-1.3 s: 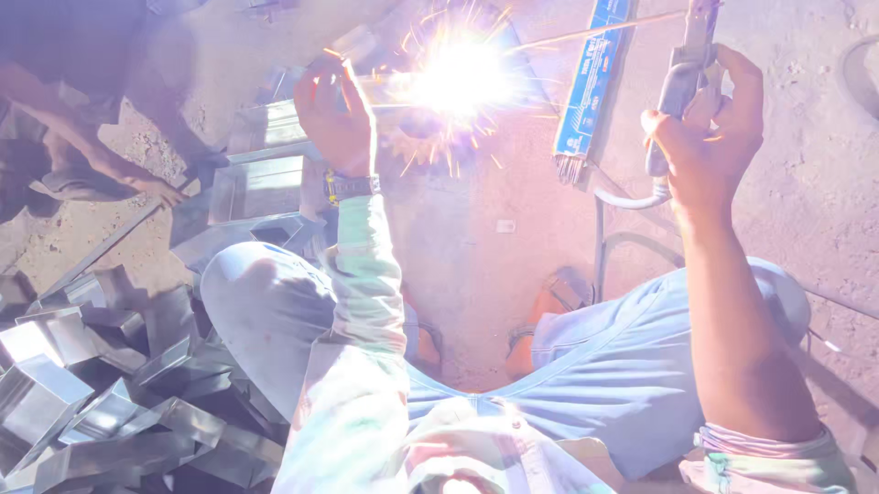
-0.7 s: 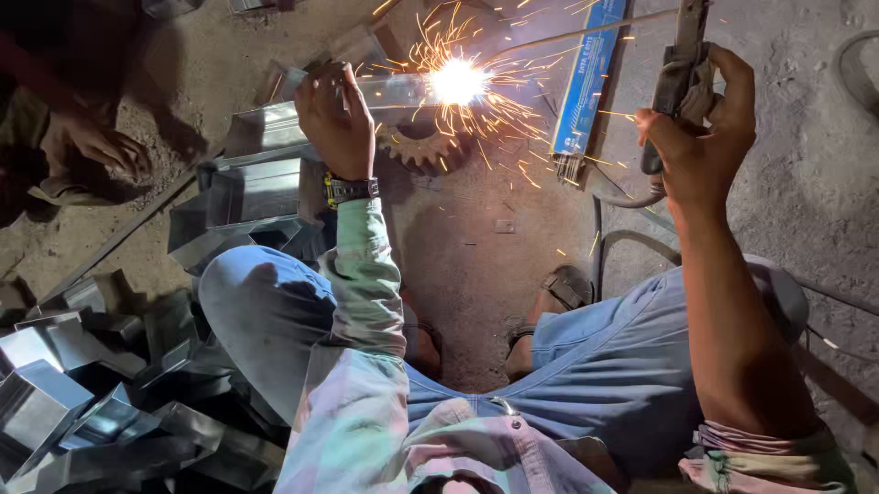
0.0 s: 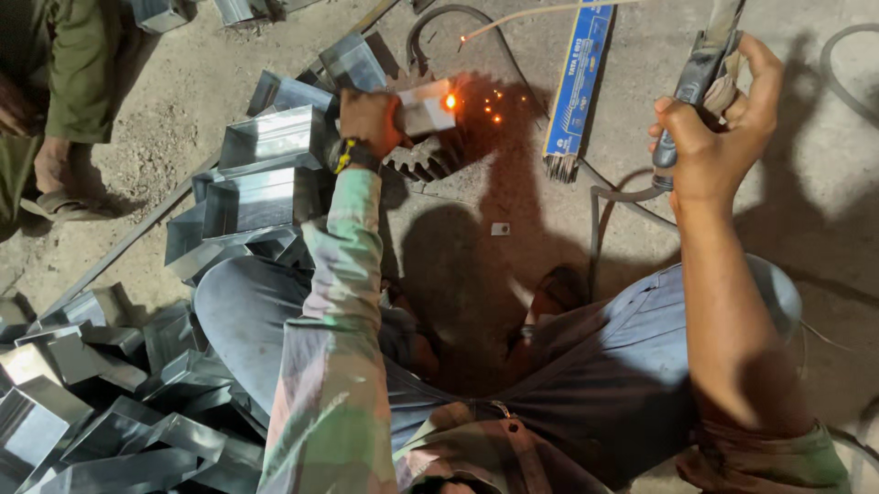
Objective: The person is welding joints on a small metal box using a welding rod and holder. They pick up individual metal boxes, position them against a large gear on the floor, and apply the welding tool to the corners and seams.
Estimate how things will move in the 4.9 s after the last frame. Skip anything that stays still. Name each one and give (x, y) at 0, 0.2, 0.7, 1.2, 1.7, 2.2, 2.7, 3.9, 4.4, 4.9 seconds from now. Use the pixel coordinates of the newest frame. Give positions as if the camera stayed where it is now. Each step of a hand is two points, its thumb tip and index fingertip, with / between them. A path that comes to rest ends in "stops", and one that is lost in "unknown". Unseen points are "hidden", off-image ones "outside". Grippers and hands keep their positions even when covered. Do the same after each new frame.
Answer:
electrode holder with welding rod: (696, 82) (685, 84) (672, 88) (662, 90) (653, 86) (658, 82) (647, 84) (665, 75) (641, 87) (640, 83)
small sheet-metal box: (412, 111) (405, 131) (391, 110) (391, 84) (390, 72) (390, 72) (390, 72) (383, 107) stops
left hand: (403, 139)/(398, 119) (417, 168)/(417, 158) (381, 92)/(382, 94) (350, 93)/(353, 102) (316, 138)/(314, 140) (323, 139)/(313, 138) (324, 135)/(319, 137) (396, 82)/(396, 80) (320, 100)/(316, 98) (295, 116)/(290, 114)
right hand: (669, 107)/(726, 49) (659, 113)/(714, 55) (650, 118)/(701, 61) (637, 119)/(687, 63) (631, 116)/(684, 58) (637, 121)/(684, 59) (628, 122)/(675, 65) (638, 108)/(690, 51) (618, 118)/(671, 60) (616, 118)/(670, 60)

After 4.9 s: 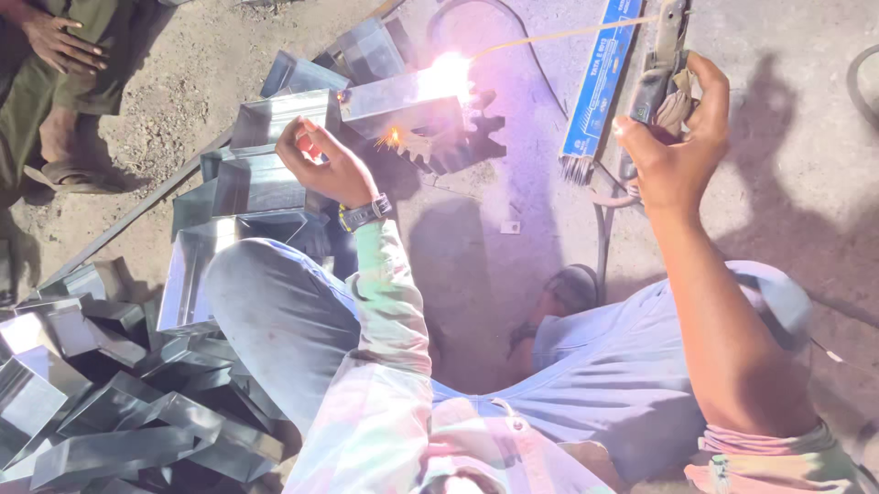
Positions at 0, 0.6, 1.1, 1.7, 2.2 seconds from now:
electrode holder with welding rod: (651, 91) (646, 89) (667, 75) (736, 53) (737, 53)
small sheet-metal box: (401, 104) (401, 104) (401, 104) (422, 144) hidden
left hand: (307, 123)/(302, 121) (309, 126)/(307, 124) (347, 96)/(330, 89) (396, 150)/(397, 141) unknown
right hand: (626, 126)/(682, 67) (617, 119)/(673, 63) (641, 103)/(702, 46) (699, 81)/(772, 23) (706, 69)/(780, 20)

